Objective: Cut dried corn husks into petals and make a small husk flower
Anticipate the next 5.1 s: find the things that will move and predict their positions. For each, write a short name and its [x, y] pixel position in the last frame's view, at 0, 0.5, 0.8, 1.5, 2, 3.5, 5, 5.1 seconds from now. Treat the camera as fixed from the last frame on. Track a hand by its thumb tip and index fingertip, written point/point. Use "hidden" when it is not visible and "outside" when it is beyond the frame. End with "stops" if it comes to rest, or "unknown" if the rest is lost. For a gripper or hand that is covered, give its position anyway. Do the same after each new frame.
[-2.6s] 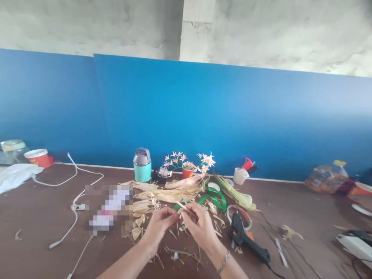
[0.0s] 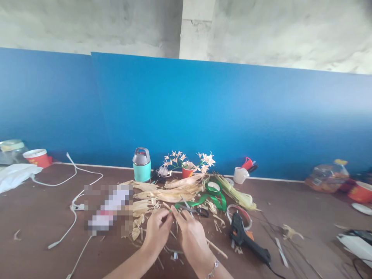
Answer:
thin wooden stick: [195, 232] [178, 214] [177, 214] [178, 213] [201, 231] [184, 208] [188, 209] [188, 208]
small dried corn husk piece: [171, 209] [173, 208] [172, 208] [174, 207] [173, 207] [164, 213] [179, 212] [180, 212]
left hand: [173, 213]/[168, 226] [172, 209]/[175, 215] [172, 211]/[174, 220] [173, 209]/[176, 216] [172, 208]/[175, 218] [162, 215]/[164, 215] [181, 213]/[180, 217] [180, 213]/[181, 217]
right hand: [185, 227]/[171, 207] [180, 213]/[176, 200] [179, 215]/[170, 207] [177, 215]/[170, 207] [191, 221]/[177, 201] [185, 212]/[182, 217] stops

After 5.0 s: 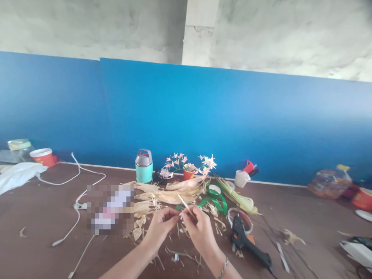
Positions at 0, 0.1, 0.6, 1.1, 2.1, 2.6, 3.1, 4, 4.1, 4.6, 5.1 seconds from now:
thin wooden stick: [189, 211] [190, 210] [179, 215] [194, 232] [192, 202] [182, 213] [177, 213] [189, 244] stops
small dried corn husk piece: [180, 214] [181, 214] [179, 211] [171, 208] [178, 202] [178, 209] [175, 212] [177, 205] [179, 203] [181, 213] [174, 207]
left hand: [182, 215]/[181, 219] [181, 214]/[182, 219] [178, 210]/[179, 217] [174, 212]/[172, 220] [174, 208]/[173, 216] [179, 211]/[180, 211] [176, 214]/[176, 223] [173, 205]/[175, 211] [176, 207]/[177, 215] [181, 218]/[180, 223] [175, 207]/[173, 215]
right hand: [183, 214]/[184, 218] [183, 213]/[184, 219] [180, 215]/[173, 208] [183, 228]/[172, 206] [194, 207]/[187, 196] [181, 213]/[176, 209] [178, 217]/[171, 214] [188, 214]/[181, 208] [187, 210]/[184, 207] [185, 216]/[181, 222] [200, 226]/[196, 213]

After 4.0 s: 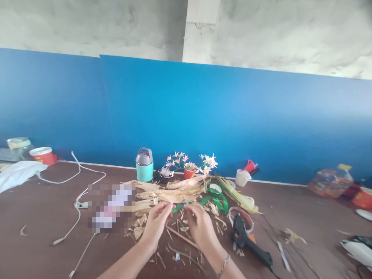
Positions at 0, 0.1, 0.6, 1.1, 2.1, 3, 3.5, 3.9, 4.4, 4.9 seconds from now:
black-handled scissors: hidden hidden hidden [194, 215] [181, 217] [180, 217] [180, 216] [180, 217] [180, 217] [184, 214]
small dried corn husk piece: [178, 204] [180, 203] [181, 213] [175, 206] stops
left hand: [174, 204]/[175, 210] [177, 206]/[178, 214] [182, 217]/[181, 222] [175, 206]/[174, 214] [173, 204]/[171, 211] [174, 205]/[172, 211] [173, 204]/[171, 210] [172, 205]/[170, 211] stops
right hand: [189, 213]/[181, 207] [188, 209]/[185, 206] [186, 215]/[182, 221] [201, 225]/[196, 212] [176, 229]/[176, 221] [176, 227]/[175, 222] [175, 226]/[175, 222] [176, 226]/[176, 224] [177, 229]/[176, 225] [178, 223]/[179, 220]

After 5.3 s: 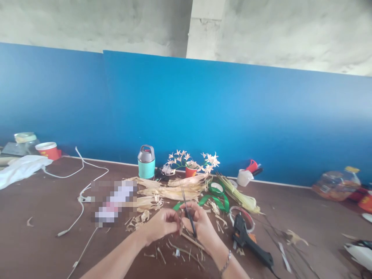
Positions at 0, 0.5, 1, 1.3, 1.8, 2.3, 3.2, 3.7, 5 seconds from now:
black-handled scissors: [188, 211] [195, 205] [182, 214] [182, 215] [182, 214] [181, 214] [180, 214] [180, 215] [188, 214]
small dried corn husk piece: [181, 219] [182, 211] [174, 203] [172, 200] [172, 199] [172, 200] [170, 199] [170, 200] [175, 216]
left hand: [183, 225]/[179, 229] [183, 211]/[179, 214] [173, 203]/[171, 206] [172, 201]/[169, 204] [171, 200]/[169, 204] [171, 200]/[168, 204] [170, 200]/[167, 203] [170, 201]/[166, 204] [172, 216]/[174, 219]
right hand: [179, 220]/[182, 210] [183, 209]/[189, 203] [177, 224]/[177, 218] [178, 224]/[177, 219] [177, 223]/[177, 219] [177, 222]/[177, 221] [176, 224]/[177, 223] [176, 225]/[177, 224] [193, 222]/[186, 214]

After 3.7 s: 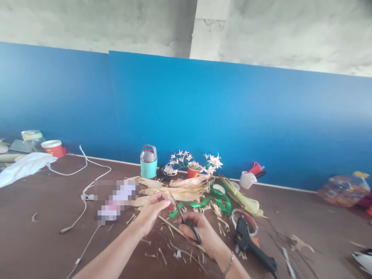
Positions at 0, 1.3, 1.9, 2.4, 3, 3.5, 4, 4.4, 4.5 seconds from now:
black-handled scissors: [182, 215] [189, 215] [190, 209] [189, 216] [180, 216] [179, 218] [177, 218] stops
small dried corn husk piece: [171, 200] [177, 216] [172, 211] [182, 218] [173, 200] [173, 202] stops
left hand: [172, 201]/[167, 204] [174, 216]/[176, 219] [173, 212]/[177, 215] [181, 220]/[180, 225] [172, 200]/[173, 207] [173, 202]/[173, 206] [172, 203]/[171, 208] stops
right hand: [178, 226]/[179, 225] [195, 223]/[188, 215] [196, 222]/[188, 207] [185, 219]/[184, 210] [174, 224]/[175, 221] [173, 225]/[174, 222] [170, 227]/[172, 223] stops

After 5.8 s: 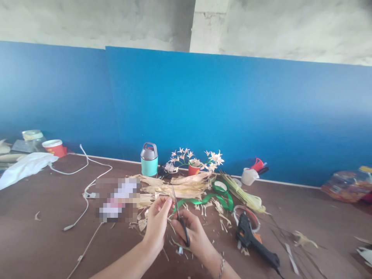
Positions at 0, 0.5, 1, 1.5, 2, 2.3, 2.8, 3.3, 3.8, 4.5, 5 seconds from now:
black-handled scissors: [178, 215] [179, 215] [179, 215] [194, 207] [197, 205] [199, 205] [194, 206] [180, 215] [179, 215] [181, 215] [193, 207]
small dried corn husk piece: [173, 198] [172, 198] [172, 198] [182, 208] [184, 209] [187, 208] [184, 213] [175, 200] [176, 201] [176, 200] [184, 214]
left hand: [173, 198]/[173, 205] [172, 198]/[172, 205] [172, 197]/[173, 204] [181, 209]/[179, 211] [182, 210]/[180, 204] [187, 216]/[185, 210] [186, 216]/[183, 220] [175, 197]/[173, 206] [177, 201]/[174, 209] [177, 200]/[174, 209] [185, 218]/[182, 219]
right hand: [170, 224]/[175, 223] [172, 224]/[174, 223] [171, 224]/[175, 223] [183, 212]/[187, 203] [185, 212]/[190, 202] [186, 210]/[192, 201] [184, 214]/[188, 205] [173, 223]/[175, 220] [172, 226]/[176, 220] [172, 224]/[176, 221] [183, 214]/[188, 204]

